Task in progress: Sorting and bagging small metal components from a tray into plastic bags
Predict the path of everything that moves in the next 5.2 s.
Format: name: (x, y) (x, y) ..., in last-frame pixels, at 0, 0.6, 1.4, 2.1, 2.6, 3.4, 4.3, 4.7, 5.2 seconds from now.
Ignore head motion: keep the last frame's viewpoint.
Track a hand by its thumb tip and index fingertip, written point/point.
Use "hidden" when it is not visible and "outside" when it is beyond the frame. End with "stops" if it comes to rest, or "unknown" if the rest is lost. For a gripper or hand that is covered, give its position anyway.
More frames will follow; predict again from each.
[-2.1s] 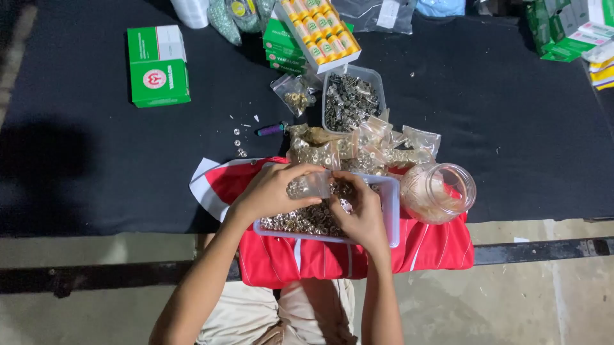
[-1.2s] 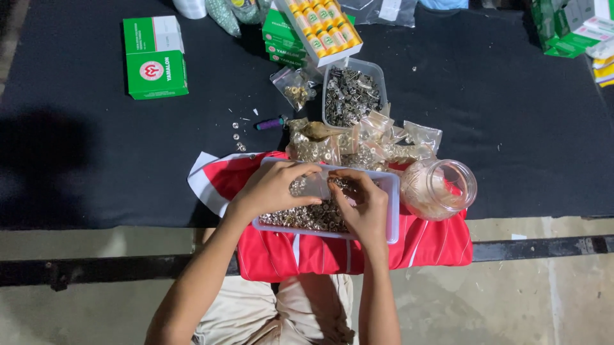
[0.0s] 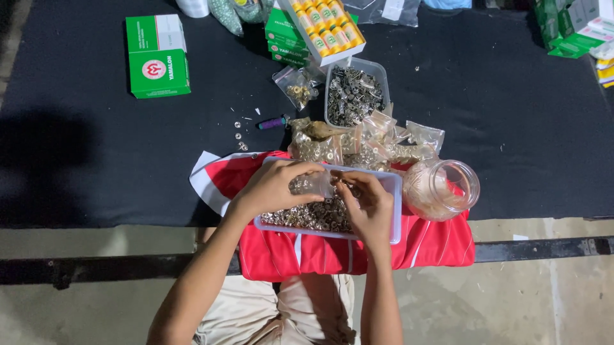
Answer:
small clear zip bag: (312, 185) (312, 186) (312, 183) (314, 184) (317, 188) (309, 186) (315, 210) (315, 233) (307, 228)
left hand: (322, 201)/(326, 173) (319, 203)/(325, 175) (322, 201)/(322, 174) (320, 200)/(311, 180) (321, 200)/(321, 178) (315, 196)/(311, 173) (322, 223)/(315, 191) (309, 246)/(317, 214) (313, 245)/(314, 202)
right hand: (338, 186)/(345, 175) (339, 190)/(347, 174) (338, 197)/(343, 173) (341, 202)/(339, 161) (336, 198)/(341, 178) (334, 221)/(346, 193) (332, 242)/(337, 200) (335, 243)/(330, 232) (358, 248)/(339, 236)

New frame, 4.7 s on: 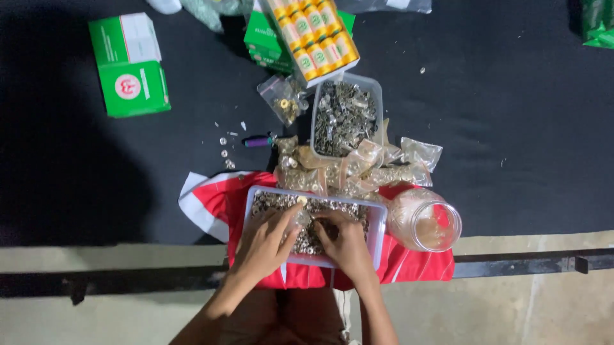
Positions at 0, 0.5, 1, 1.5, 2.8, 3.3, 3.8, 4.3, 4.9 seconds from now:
small clear zip bag: (298, 217) (291, 211) (302, 180) (296, 183) (308, 139) (309, 143) (315, 129) (312, 127) (304, 138)
plastic tray of silver snap fasteners: (314, 228) (314, 228) (314, 228) (307, 216) (318, 163) (320, 160) stops
left hand: (293, 226)/(302, 201) (295, 225)/(299, 190) (304, 191)/(303, 161) (302, 195)/(307, 170) (309, 147)/(313, 129) (317, 150)/(323, 140) (317, 141)/(318, 129) (320, 138)/(318, 111) (308, 145)/(307, 138)
right hand: (315, 226)/(312, 217) (333, 231)/(318, 220) (321, 198)/(323, 192) (319, 203)/(320, 193) (330, 159)/(334, 152) (318, 178)/(327, 162) (310, 167)/(313, 154) (312, 158)/(319, 154) (317, 151)/(316, 144)

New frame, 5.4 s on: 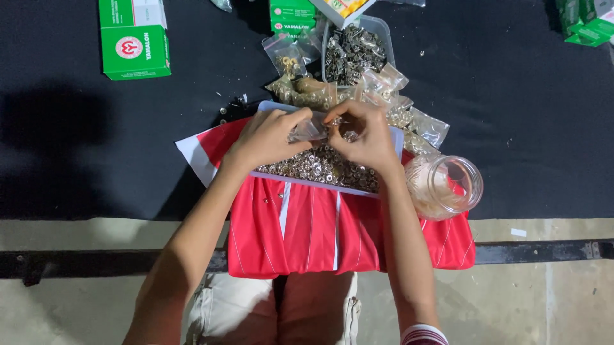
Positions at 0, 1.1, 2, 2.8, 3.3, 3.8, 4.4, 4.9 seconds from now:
small clear zip bag: (308, 128) (306, 130) (305, 128) (305, 116) (309, 115) (342, 89) (337, 104) (318, 112)
handful of small silver snap fasteners: (337, 123) (326, 126) (346, 137) hidden hidden hidden hidden hidden
left hand: (313, 145)/(314, 122) (316, 146)/(308, 124) (318, 153)/(317, 119) (315, 128)/(306, 115) (319, 131)/(307, 113) (361, 97)/(332, 101) (349, 115)/(341, 99) (325, 115)/(318, 102)
right hand: (329, 131)/(325, 118) (329, 131)/(318, 120) (319, 134)/(321, 131) (314, 152)/(308, 144) (314, 153)/(311, 139) (318, 148)/(319, 141) (320, 153)/(318, 139) (324, 137)/(323, 127)

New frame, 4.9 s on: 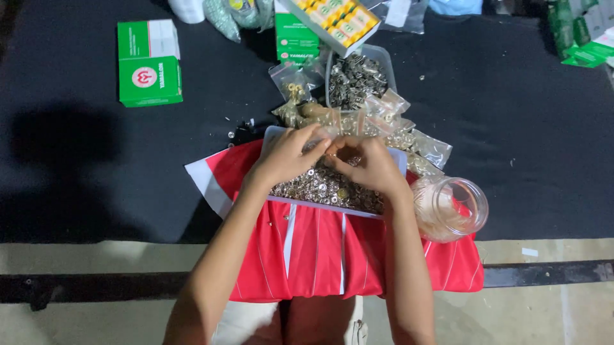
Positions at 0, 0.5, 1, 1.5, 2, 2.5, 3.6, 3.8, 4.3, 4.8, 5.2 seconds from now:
small clear zip bag: (321, 136) (323, 141) (320, 145) (318, 142) (317, 145) (316, 147) (323, 150) (324, 149) (326, 147) (319, 127) (327, 142)
left hand: (328, 140)/(321, 126) (333, 138)/(337, 136) (336, 155)/(333, 134) (335, 155)/(334, 132) (322, 152)/(329, 135) (326, 153)/(328, 142) (324, 146)/(327, 146) (321, 150)/(332, 144) (328, 146)/(324, 160) (315, 148)/(317, 125) (328, 160)/(327, 135)
right hand: (328, 160)/(327, 150) (344, 137)/(350, 129) (340, 142)/(344, 139) (345, 141)/(342, 135) (340, 146)/(337, 144) (332, 153)/(334, 147) (340, 142)/(335, 140) (338, 143)/(334, 139) (336, 147)/(339, 141) (359, 129)/(349, 122) (347, 138)/(339, 133)

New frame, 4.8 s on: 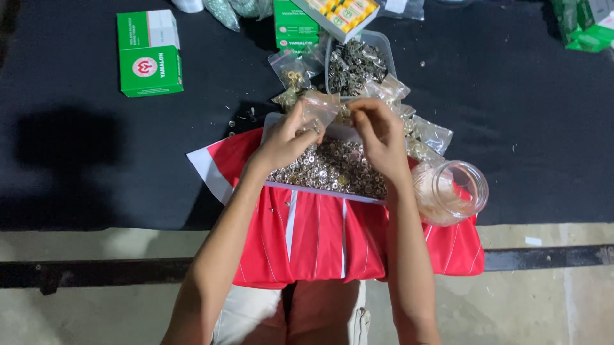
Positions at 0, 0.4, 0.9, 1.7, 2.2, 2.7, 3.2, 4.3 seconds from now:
small clear zip bag: (318, 112) (325, 127) (329, 123) (318, 127) (317, 130) (306, 115) (306, 112) (327, 132)
left hand: (314, 133)/(316, 110) (327, 146)/(326, 121) (332, 133)/(332, 120) (330, 133)/(333, 113) (328, 132)/(330, 126) (313, 117)/(316, 107) (321, 115)/(318, 117) (335, 138)/(337, 127)
right hand: (357, 113)/(347, 105) (345, 122)/(337, 117) (355, 115)/(348, 128) (335, 134)/(334, 128) (332, 139)/(334, 133) (341, 134)/(335, 129) (330, 151)/(319, 143) (345, 119)/(340, 109)

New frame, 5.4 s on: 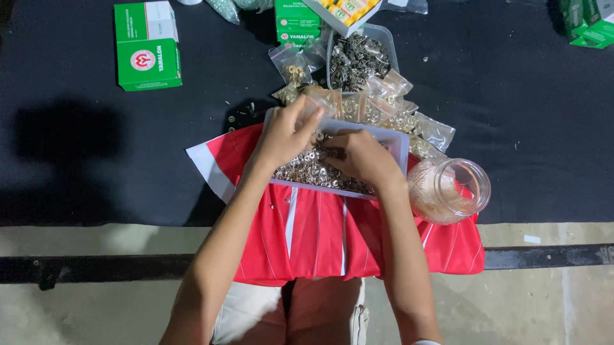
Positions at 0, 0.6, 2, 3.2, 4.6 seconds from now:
small clear zip bag: (312, 110) (312, 110) (320, 116) (317, 126) (315, 125)
left hand: (321, 109)/(322, 114) (333, 133)/(320, 106) (330, 129)/(320, 127) (328, 134)/(321, 135) (326, 132)/(322, 128)
right hand: (325, 163)/(321, 148) (332, 128)/(333, 121) (329, 138)/(328, 124) (334, 132)/(332, 122) (340, 135)/(327, 125)

